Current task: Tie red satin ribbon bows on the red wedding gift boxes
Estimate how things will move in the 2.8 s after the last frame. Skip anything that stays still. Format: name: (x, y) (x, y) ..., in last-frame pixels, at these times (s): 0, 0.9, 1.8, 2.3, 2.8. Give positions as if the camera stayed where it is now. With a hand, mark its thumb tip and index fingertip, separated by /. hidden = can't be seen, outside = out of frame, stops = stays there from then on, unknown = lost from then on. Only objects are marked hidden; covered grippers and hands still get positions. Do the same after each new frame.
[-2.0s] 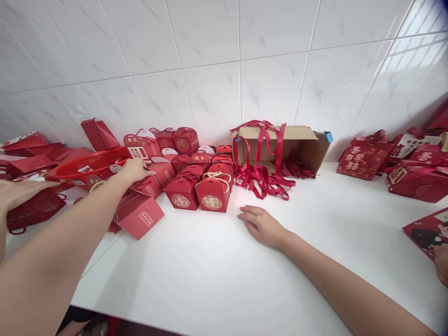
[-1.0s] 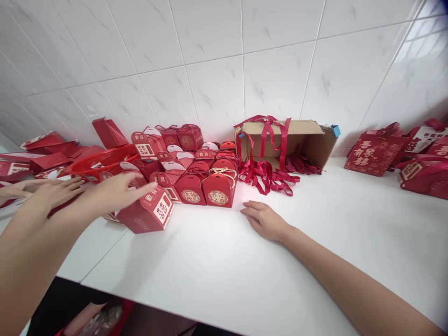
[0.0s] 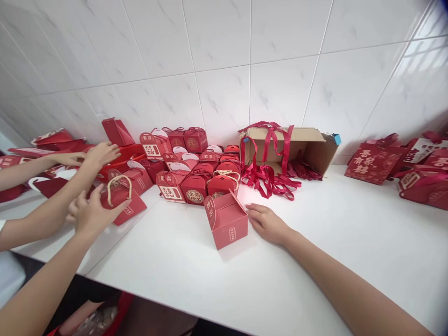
red gift box with gold rope handle: (125, 201) (186, 206) (182, 208) (182, 208) hidden
red satin ribbon: hidden hidden (270, 183) (282, 157) (303, 211)
left hand: (132, 197)/(106, 186) (181, 219)/(174, 186) unknown
right hand: (252, 218)/(243, 216) (252, 221)/(242, 211) (271, 188)/(272, 183) (293, 146)/(292, 146) (319, 147)/(311, 146)

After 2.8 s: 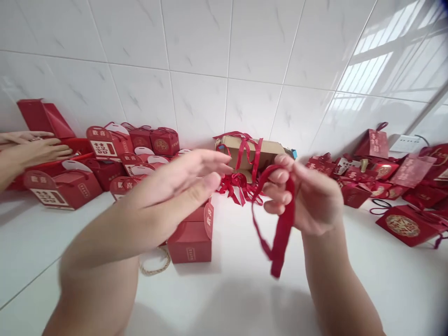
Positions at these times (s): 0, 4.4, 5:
red gift box with rounded flaps: (192, 235) (215, 229) (218, 224)
red satin ribbon: (281, 219) (262, 241) (271, 229)
left hand: (219, 174)/(234, 160) (227, 210)/(224, 216) (229, 183)/(224, 194)
right hand: (293, 167)/(287, 165) (238, 204)/(241, 215) (241, 194)/(233, 186)

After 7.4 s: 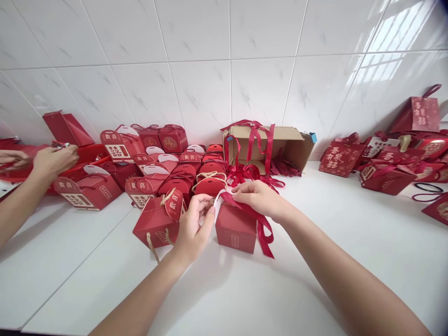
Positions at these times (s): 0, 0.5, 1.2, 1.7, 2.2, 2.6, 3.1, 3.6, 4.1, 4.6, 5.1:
red gift box with rounded flaps: (236, 226) (236, 226) (237, 227) (244, 231) (246, 232) (245, 238) stops
red satin ribbon: (256, 218) (260, 225) (260, 226) (260, 223) (228, 213) (218, 212) (253, 210) (250, 207) (247, 207) (245, 210) (245, 212)
left hand: (215, 207)/(214, 202) (215, 208)/(213, 202) (216, 210)/(214, 203) (214, 206)/(215, 205) (178, 189)/(181, 196) (136, 182)/(135, 192) (197, 223)/(195, 220) (199, 211)/(199, 206) (199, 213)/(198, 213) (199, 207)/(197, 211) (202, 213)/(198, 219)
right hand: (237, 199)/(247, 206) (233, 203)/(244, 211) (233, 203)/(236, 212) (231, 207)/(235, 216) (257, 188)/(252, 194) (272, 221)/(265, 216) (290, 209)/(288, 218) (297, 198)/(293, 209) (282, 211)/(284, 213) (280, 214)/(292, 216) (291, 212)/(296, 225)

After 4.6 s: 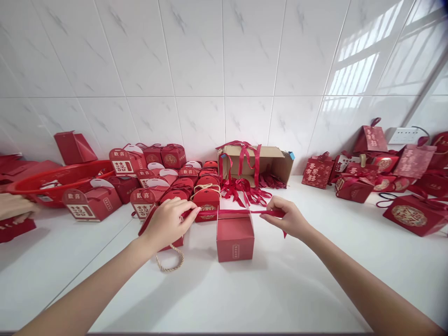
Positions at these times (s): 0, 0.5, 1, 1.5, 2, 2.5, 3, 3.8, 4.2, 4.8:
red gift box with rounded flaps: (235, 237) (235, 237) (235, 237) (237, 238) (243, 250) (243, 254) stops
red satin ribbon: (235, 212) (235, 214) (237, 219) (234, 224) (237, 235) (238, 235) (240, 230) (265, 213) (263, 204) (267, 200)
left hand: (199, 210)/(196, 214) (200, 215)/(196, 221) (211, 227)/(208, 232) (203, 238)/(202, 244) (203, 256)/(200, 265) (207, 267)/(211, 272) (202, 245)/(207, 239) (203, 185)/(207, 181) (218, 153)/(222, 150) (221, 151)/(228, 152)
right hand: (263, 214)/(272, 216) (272, 214)/(276, 224) (268, 226)/(271, 235) (263, 231)/(266, 239) (269, 241)/(278, 250) (279, 258)/(294, 270) (278, 226)/(269, 230) (283, 181)/(275, 179) (268, 171)/(259, 179) (276, 163)/(264, 170)

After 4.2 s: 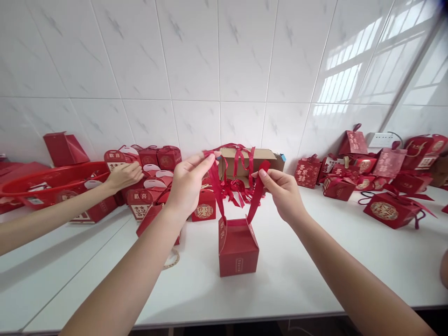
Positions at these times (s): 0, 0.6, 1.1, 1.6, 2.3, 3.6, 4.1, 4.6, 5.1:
red satin ribbon: (255, 201) (259, 196) (260, 185) (260, 184) (243, 170) (236, 210) (238, 228) (240, 228) (242, 231)
left hand: (216, 156)/(219, 153) (219, 154)/(225, 154) (227, 153)/(228, 151) (227, 151)/(232, 153) (245, 165)/(229, 140) (189, 200)/(193, 178) (196, 228)/(201, 226) (233, 231)/(233, 220) (235, 234)/(225, 227)
right hand: (260, 172)/(252, 179) (266, 164)/(256, 170) (271, 145)/(262, 159) (268, 145)/(259, 158) (250, 157)/(244, 157) (288, 201)/(287, 205) (280, 225)/(277, 217) (247, 244)/(239, 213) (256, 225)/(264, 239)

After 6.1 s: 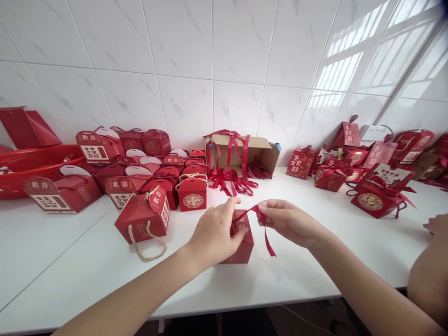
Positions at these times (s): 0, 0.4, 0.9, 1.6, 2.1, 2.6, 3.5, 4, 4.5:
red gift box with rounded flaps: (238, 241) (234, 243) (235, 242) (230, 242) (232, 241) (229, 240) (227, 244) stops
red satin ribbon: (252, 211) (249, 215) (248, 214) (236, 213) (231, 216) (226, 216) (227, 203) (231, 210) (229, 212)
left hand: (241, 224)/(240, 208) (232, 215)/(238, 200) (233, 215)/(237, 188) (224, 208)/(229, 185) (222, 214)/(230, 199) (216, 213)/(210, 210) (235, 187)/(237, 182) (224, 215)/(221, 218) (223, 219)/(221, 222)
right hand: (260, 208)/(261, 217) (260, 215)/(262, 222) (262, 215)/(265, 224) (234, 217)/(231, 221) (234, 217)/(230, 221) (234, 216)/(233, 221) (224, 218)/(223, 227) (227, 214)/(229, 224) (230, 216)/(227, 214)

